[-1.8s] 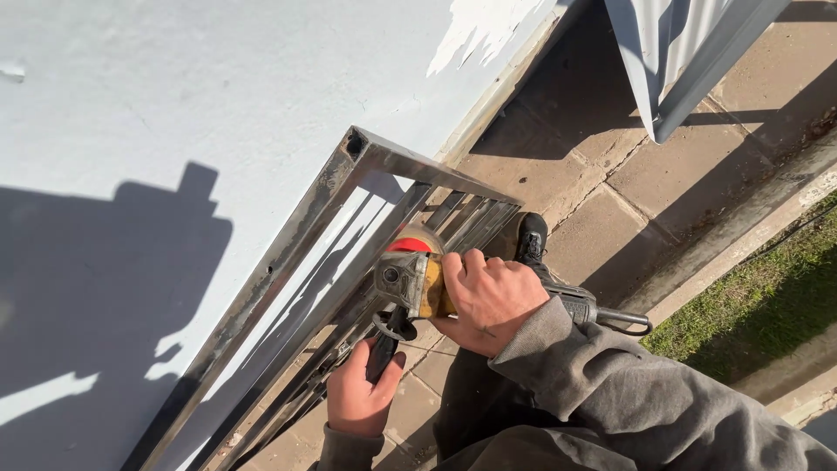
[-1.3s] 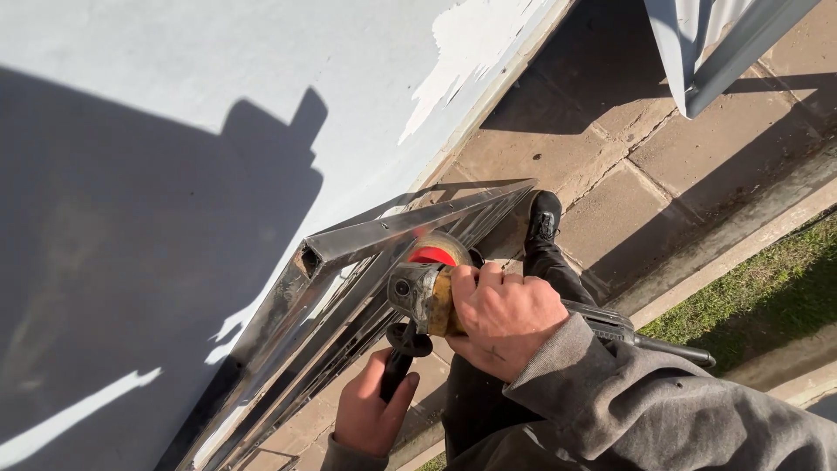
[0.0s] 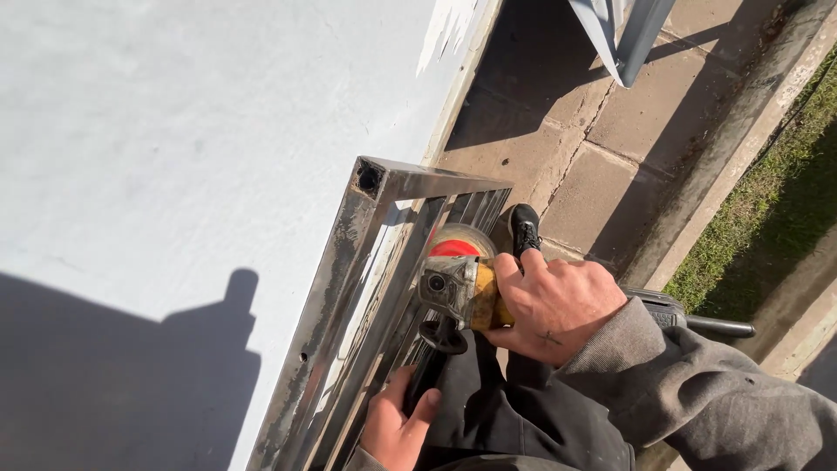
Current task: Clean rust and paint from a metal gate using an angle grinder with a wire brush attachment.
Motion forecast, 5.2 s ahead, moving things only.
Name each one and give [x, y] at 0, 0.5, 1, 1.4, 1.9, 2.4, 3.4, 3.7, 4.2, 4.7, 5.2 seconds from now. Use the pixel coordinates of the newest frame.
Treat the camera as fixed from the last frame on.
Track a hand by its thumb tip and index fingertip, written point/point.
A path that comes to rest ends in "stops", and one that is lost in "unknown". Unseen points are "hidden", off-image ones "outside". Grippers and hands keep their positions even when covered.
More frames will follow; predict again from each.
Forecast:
yellow angle grinder with red wire brush: [473, 293] [472, 272] [462, 274] [456, 277] [473, 292] [460, 273] [460, 281] [453, 279] [474, 288] [473, 290] [480, 286]
left hand: [435, 383]/[419, 366] [429, 365]/[420, 378] [426, 364]/[419, 363] [417, 362]/[405, 358] [434, 381]/[432, 369] [428, 358]/[407, 311] [425, 370]/[411, 328] [425, 367]/[420, 356] [442, 375]/[444, 369] [440, 378]/[435, 372] [439, 378]/[427, 362]
right hand: [484, 340]/[507, 264] [480, 322]/[515, 248] [468, 322]/[505, 253] [459, 322]/[499, 257] [481, 339]/[509, 263] [471, 313]/[497, 239] [468, 323]/[490, 243] [462, 321]/[483, 239] [485, 336]/[513, 252] [490, 339]/[512, 257] [495, 342]/[521, 263]

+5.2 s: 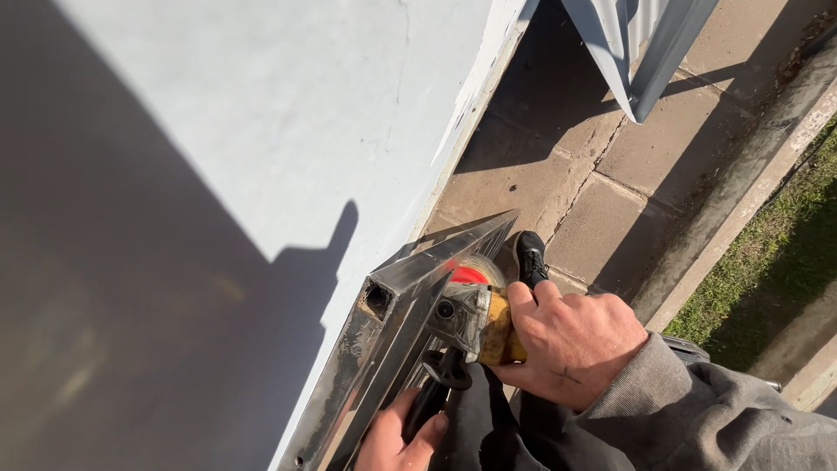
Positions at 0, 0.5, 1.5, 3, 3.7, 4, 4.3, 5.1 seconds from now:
yellow angle grinder with red wire brush: [481, 323] [490, 331] [485, 314] [525, 254] [506, 305] [577, 209] [552, 260] [599, 315]
left hand: [438, 419]/[426, 399] [458, 431]/[451, 418] [463, 408]/[454, 405] [471, 369]/[464, 336] [455, 432]/[449, 387] [495, 325]/[489, 311] [487, 376]/[482, 350] [542, 424]/[522, 391]
right hand: [496, 387]/[523, 302] [504, 379]/[520, 298] [496, 360]/[515, 273] [528, 309]/[578, 222] [512, 363]/[554, 277] [563, 269]/[625, 204] [554, 307]/[606, 237] [583, 354]/[632, 300]

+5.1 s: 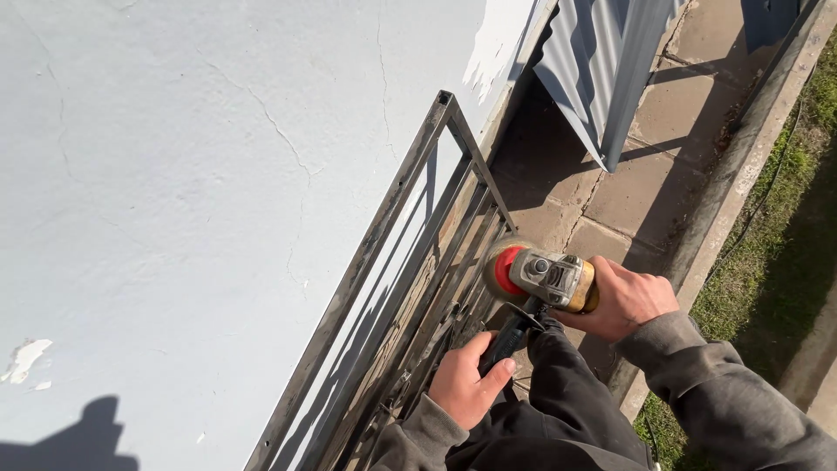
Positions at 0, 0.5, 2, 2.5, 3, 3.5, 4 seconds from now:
yellow angle grinder with red wire brush: [560, 280] [562, 335] [489, 326] [483, 310] [490, 315] [474, 366] [499, 357]
left hand: [514, 360]/[505, 347] [503, 418]/[490, 377] [446, 440]/[418, 420] [441, 406]/[412, 400] [448, 413]/[420, 397] outside/[439, 463] [504, 455]/[485, 440]
right hand: [554, 317]/[592, 272] [552, 361]/[577, 314] [488, 357]/[501, 307] [476, 337]/[496, 303] [482, 348]/[498, 317] [489, 382]/[490, 344] [508, 382]/[505, 337]

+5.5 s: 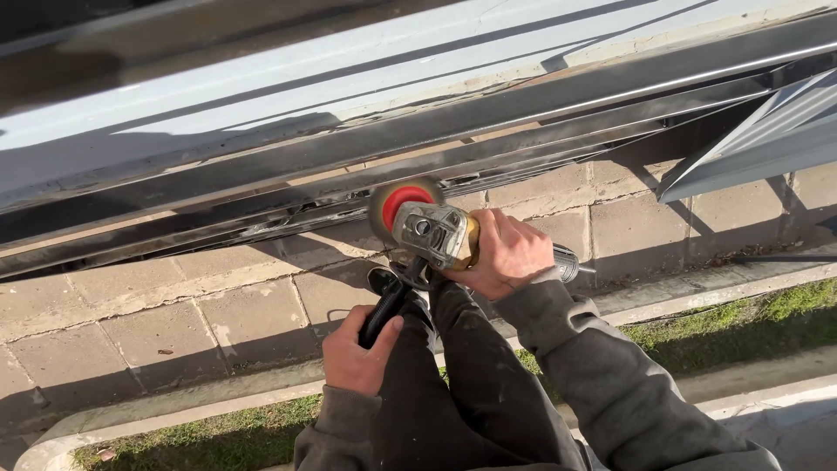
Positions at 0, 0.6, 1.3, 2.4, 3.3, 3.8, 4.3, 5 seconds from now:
yellow angle grinder with red wire brush: [439, 235] [506, 207] [484, 292] [434, 205] [432, 232] [427, 196] [452, 284] [458, 206]
left hand: [400, 314]/[386, 309] [444, 287]/[424, 276] [455, 383]/[440, 358] [404, 343]/[408, 311] [387, 354]/[393, 324] [373, 301]/[378, 271] [407, 387]/[412, 357] [404, 302]/[405, 272]
right hand: [443, 264]/[480, 212] [493, 241]/[541, 209] [479, 323]/[507, 278] [425, 238]/[449, 192] [420, 261]/[445, 220] [415, 226]/[438, 185] [444, 316]/[468, 279] [446, 242]/[481, 206]

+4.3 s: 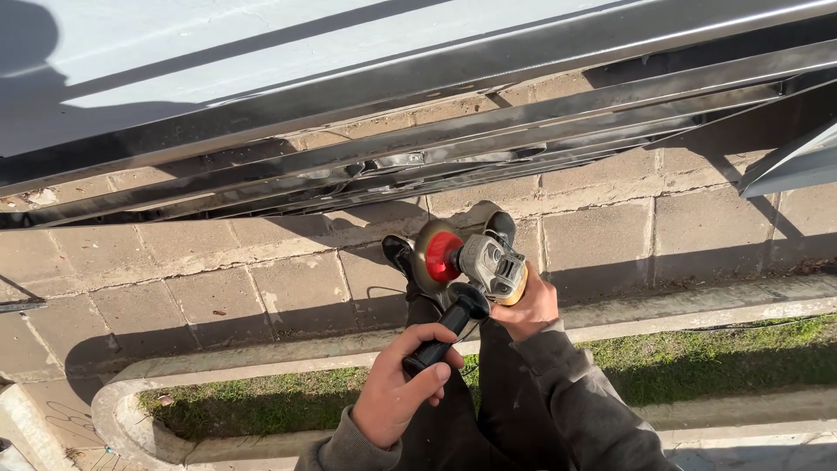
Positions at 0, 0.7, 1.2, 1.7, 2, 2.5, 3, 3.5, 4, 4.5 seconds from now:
yellow angle grinder with red wire brush: [494, 268] [510, 189] [499, 189] [497, 195] [521, 207] [530, 190] [525, 180] [522, 182] [519, 191] [519, 196]
left hand: [441, 366]/[448, 337] [446, 281]/[450, 251] [434, 276]/[439, 245] [433, 280]/[437, 252] [457, 302]/[463, 263] [487, 262]/[471, 228] [482, 255]/[462, 224] [473, 260]/[452, 231] [472, 273]/[451, 241] [474, 280]/[452, 247]
right hand: [480, 300]/[508, 266] [491, 225]/[530, 192] [480, 224]/[522, 193] [480, 231]/[515, 200] [501, 249]/[534, 213] [504, 229]/[541, 197] [502, 220]/[540, 186] [498, 217]/[538, 181] [499, 224]/[535, 194] [501, 230]/[536, 194]

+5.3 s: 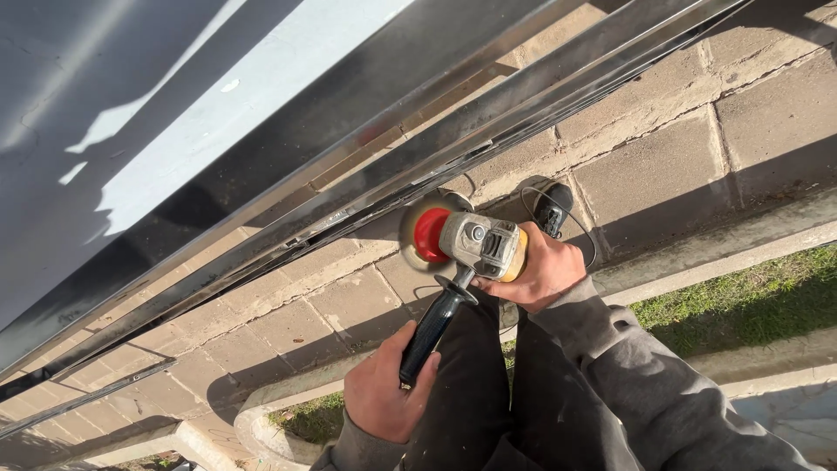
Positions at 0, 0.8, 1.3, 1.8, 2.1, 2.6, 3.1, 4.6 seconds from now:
yellow angle grinder with red wire brush: [484, 245] [479, 225] [491, 203] [481, 211] [485, 209] [482, 219] [479, 221] [482, 211]
left hand: [433, 345]/[408, 312] [436, 340]/[409, 304] [441, 320]/[414, 285] [441, 315]/[412, 287] [438, 314]/[410, 288] [437, 334]/[410, 308] [440, 322]/[426, 273] [499, 307]/[489, 297]
right hand: [476, 274]/[512, 224] [472, 262]/[507, 209] [479, 246]/[517, 191] [469, 250]/[505, 199] [473, 250]/[510, 202] [477, 261]/[515, 211] [475, 258]/[509, 204] [491, 239]/[509, 183]

